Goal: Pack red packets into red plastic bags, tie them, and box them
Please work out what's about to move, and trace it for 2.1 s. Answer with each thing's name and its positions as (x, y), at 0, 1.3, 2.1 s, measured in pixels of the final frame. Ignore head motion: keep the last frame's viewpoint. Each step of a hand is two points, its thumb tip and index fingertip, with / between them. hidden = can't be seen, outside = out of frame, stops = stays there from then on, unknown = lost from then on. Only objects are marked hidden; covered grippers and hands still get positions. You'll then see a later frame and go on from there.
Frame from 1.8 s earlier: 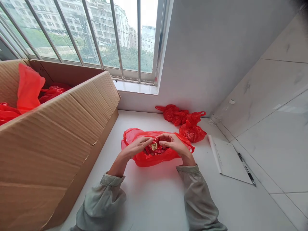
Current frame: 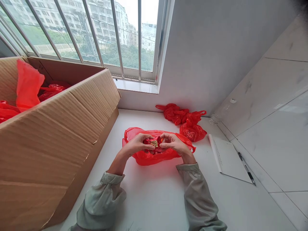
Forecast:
left hand: (157, 148)/(155, 144) (154, 143)/(151, 143) (144, 139)/(150, 140)
right hand: (159, 145)/(159, 141) (155, 142)/(156, 140) (150, 147)/(150, 147)

